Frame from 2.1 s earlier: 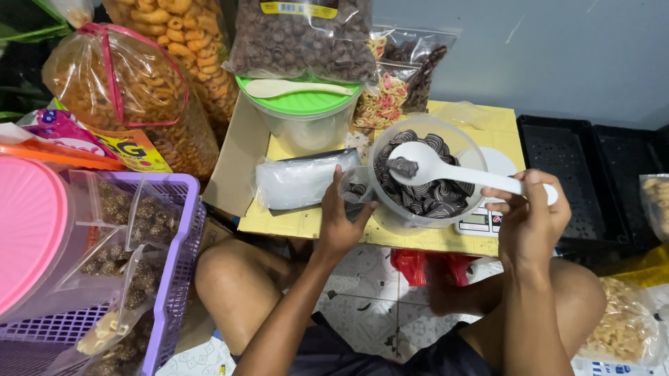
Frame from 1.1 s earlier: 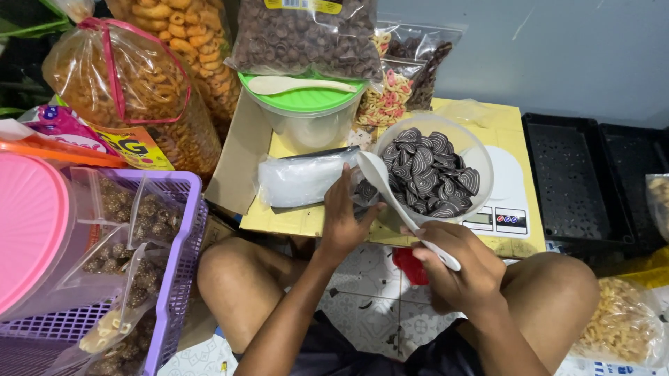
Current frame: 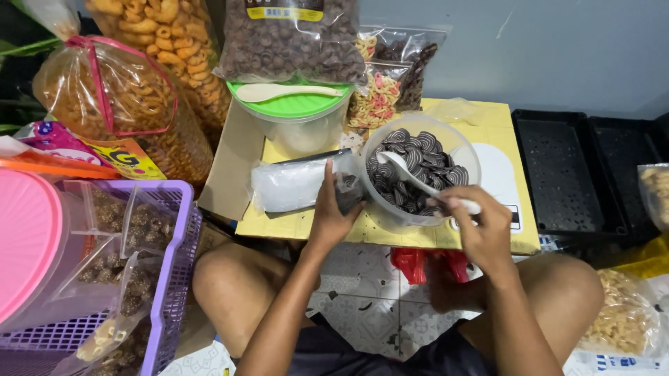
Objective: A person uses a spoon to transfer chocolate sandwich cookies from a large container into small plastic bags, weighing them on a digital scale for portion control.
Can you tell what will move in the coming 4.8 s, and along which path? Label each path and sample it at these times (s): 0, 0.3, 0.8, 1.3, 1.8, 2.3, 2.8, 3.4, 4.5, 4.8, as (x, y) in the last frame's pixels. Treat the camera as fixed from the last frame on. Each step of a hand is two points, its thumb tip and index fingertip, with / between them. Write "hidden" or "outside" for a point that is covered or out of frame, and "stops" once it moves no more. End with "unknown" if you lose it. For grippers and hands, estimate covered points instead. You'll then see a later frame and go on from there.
white plastic serving spoon: (420, 183) (433, 179) (425, 181) (421, 185) (472, 172) (447, 174) (430, 176) (451, 173) (413, 171) (457, 165)
left hand: (366, 205)/(327, 160) (367, 205)/(338, 166) (361, 203)/(341, 167) (373, 205)/(334, 160) (370, 209)/(338, 169) (369, 206)/(342, 170) (373, 207)/(341, 171) (366, 206)/(337, 169) (362, 204)/(344, 172) (337, 194)/(345, 185)
right hand: (444, 197)/(437, 196) (488, 174)/(474, 177) (475, 180)/(462, 183) (470, 186)/(455, 191) (512, 179)/(506, 178) (479, 182)/(464, 186) (482, 175)/(464, 181) (550, 169)/(513, 167) (449, 188)/(449, 178) (516, 173)/(499, 171)

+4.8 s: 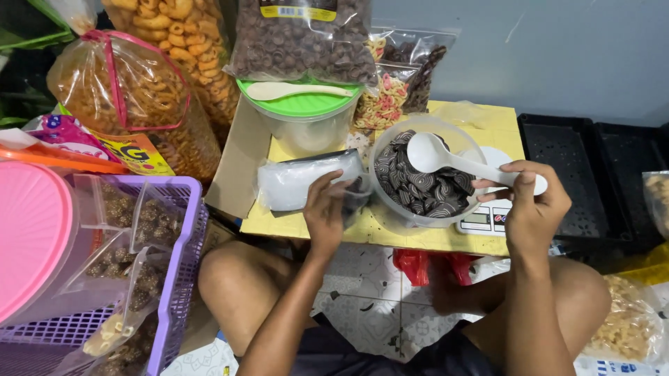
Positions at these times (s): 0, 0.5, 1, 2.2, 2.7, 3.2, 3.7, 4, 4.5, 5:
white plastic serving spoon: (465, 166) (437, 181) (438, 183) (450, 176) (460, 173) (467, 165) (469, 163) (464, 173) (419, 165) (453, 155)
left hand: (343, 194)/(351, 185) (333, 185)/(335, 186) (338, 182)/(340, 178) (376, 211)/(347, 166) (377, 210)/(350, 178) (375, 214)/(351, 171) (377, 217)/(349, 175) (373, 211)/(352, 172) (374, 209)/(353, 172) (362, 198)/(352, 172)
right hand: (526, 174)/(507, 172) (485, 193)/(465, 187) (507, 175)/(481, 187) (464, 190)/(466, 187) (505, 168)/(500, 171) (518, 167)/(513, 164) (518, 168)/(517, 164) (529, 163)/(522, 165) (433, 158)/(439, 156) (491, 157)/(497, 161)

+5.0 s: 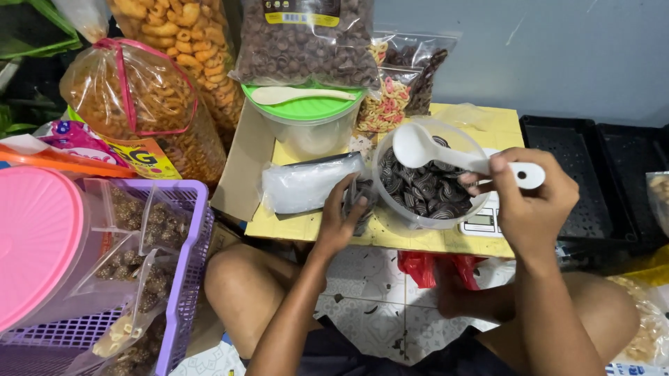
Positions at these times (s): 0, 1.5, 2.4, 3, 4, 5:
white plastic serving spoon: (457, 159) (476, 169) (451, 185) (418, 204) (477, 171) (526, 212)
small clear plastic bag of cookies: (361, 200) (355, 202) (363, 205) (363, 196) (355, 208) (390, 239)
left hand: (366, 201)/(357, 176) (379, 210)/(348, 175) (381, 218)/(352, 175) (364, 208)/(349, 169) (344, 190)/(349, 200) (406, 216)/(399, 220)
right hand: (494, 161)/(500, 164) (512, 163)/(503, 167) (485, 184)/(479, 188) (411, 244)/(422, 233) (502, 172)/(514, 169) (378, 250)/(388, 226)

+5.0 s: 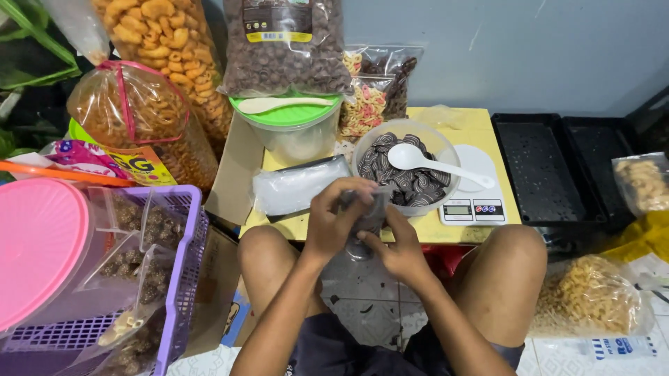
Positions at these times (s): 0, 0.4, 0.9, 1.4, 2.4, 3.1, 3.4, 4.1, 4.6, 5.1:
small clear plastic bag of cookies: (366, 221) (359, 216) (349, 225) (349, 219) (365, 198) (363, 177) (365, 184) (358, 205) (356, 197) (349, 206)
left hand: (376, 197)/(370, 201) (361, 177)/(359, 184) (358, 177)/(334, 132) (329, 184)/(290, 114) (346, 185)/(311, 136) (360, 231)/(349, 191) (362, 233)/(351, 192) (347, 175)/(347, 171) (340, 173)/(345, 162) (333, 196)/(302, 142)
right hand: (358, 235)/(367, 213) (371, 247)/(374, 226) (371, 256)/(370, 246) (389, 256)/(399, 254) (367, 173)/(368, 176) (376, 145)/(382, 144) (379, 158)/(382, 163) (367, 182)/(366, 181) (367, 175)/(365, 178) (362, 189)/(362, 190)

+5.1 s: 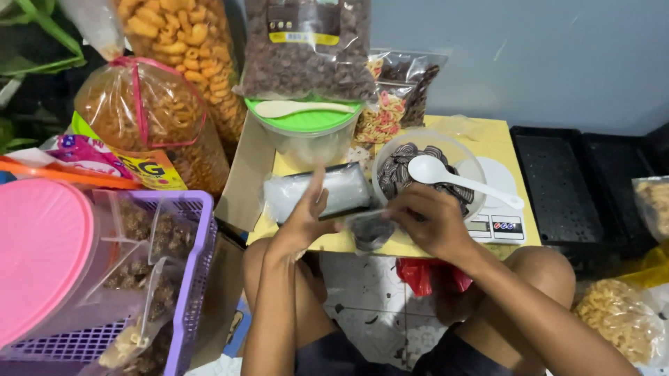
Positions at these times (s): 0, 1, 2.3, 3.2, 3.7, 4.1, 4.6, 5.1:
small clear plastic bag of cookies: (369, 229) (365, 223) (351, 301) (374, 303) (377, 282) (378, 280) (374, 267) (378, 257)
left hand: (352, 217)/(320, 159) (351, 200)/(356, 202) (361, 324)/(356, 323) (363, 292)/(361, 283) (392, 296)/(375, 262) (387, 296)/(373, 264) (387, 285)/(369, 256) (387, 290)/(377, 243)
right hand: (385, 213)/(385, 214) (380, 238)/(391, 215) (377, 322)/(373, 325) (383, 293)/(383, 308) (391, 269)/(391, 286) (393, 264)/(392, 284) (412, 260)/(393, 269) (395, 253)/(398, 249)

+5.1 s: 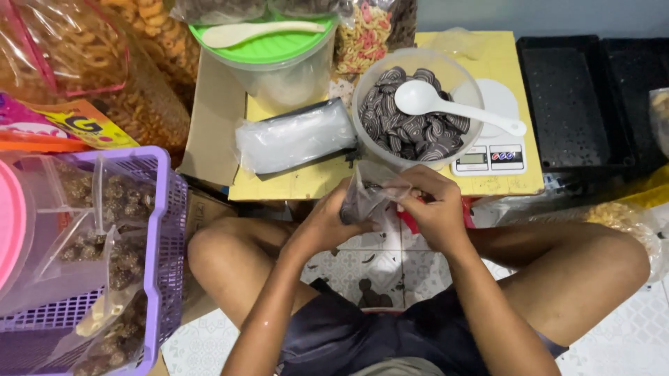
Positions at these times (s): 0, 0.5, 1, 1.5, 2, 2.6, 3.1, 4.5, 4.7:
white plastic serving spoon: (452, 109) (452, 109) (452, 109) (485, 82) (512, 58) (504, 72) (508, 75) (442, 109) (446, 104)
small clear plastic bag of cookies: (366, 195) (368, 157) (346, 137) (349, 150) (349, 150) (342, 157) stops
left hand: (377, 231)/(365, 180) (389, 202)/(365, 142) (378, 170)/(355, 135) (370, 177)/(348, 132) (366, 172)/(343, 134) (360, 173)/(340, 137) (360, 170)/(341, 135) (369, 155)/(334, 130) (373, 157)/(334, 132)
right hand: (384, 190)/(388, 185) (395, 147)/(392, 143) (493, 108)/(511, 91) (501, 105)/(513, 93) (517, 90)/(521, 83) (506, 96)/(510, 90) (527, 92)/(530, 85) (470, 106)/(466, 110) (480, 101)/(475, 101)

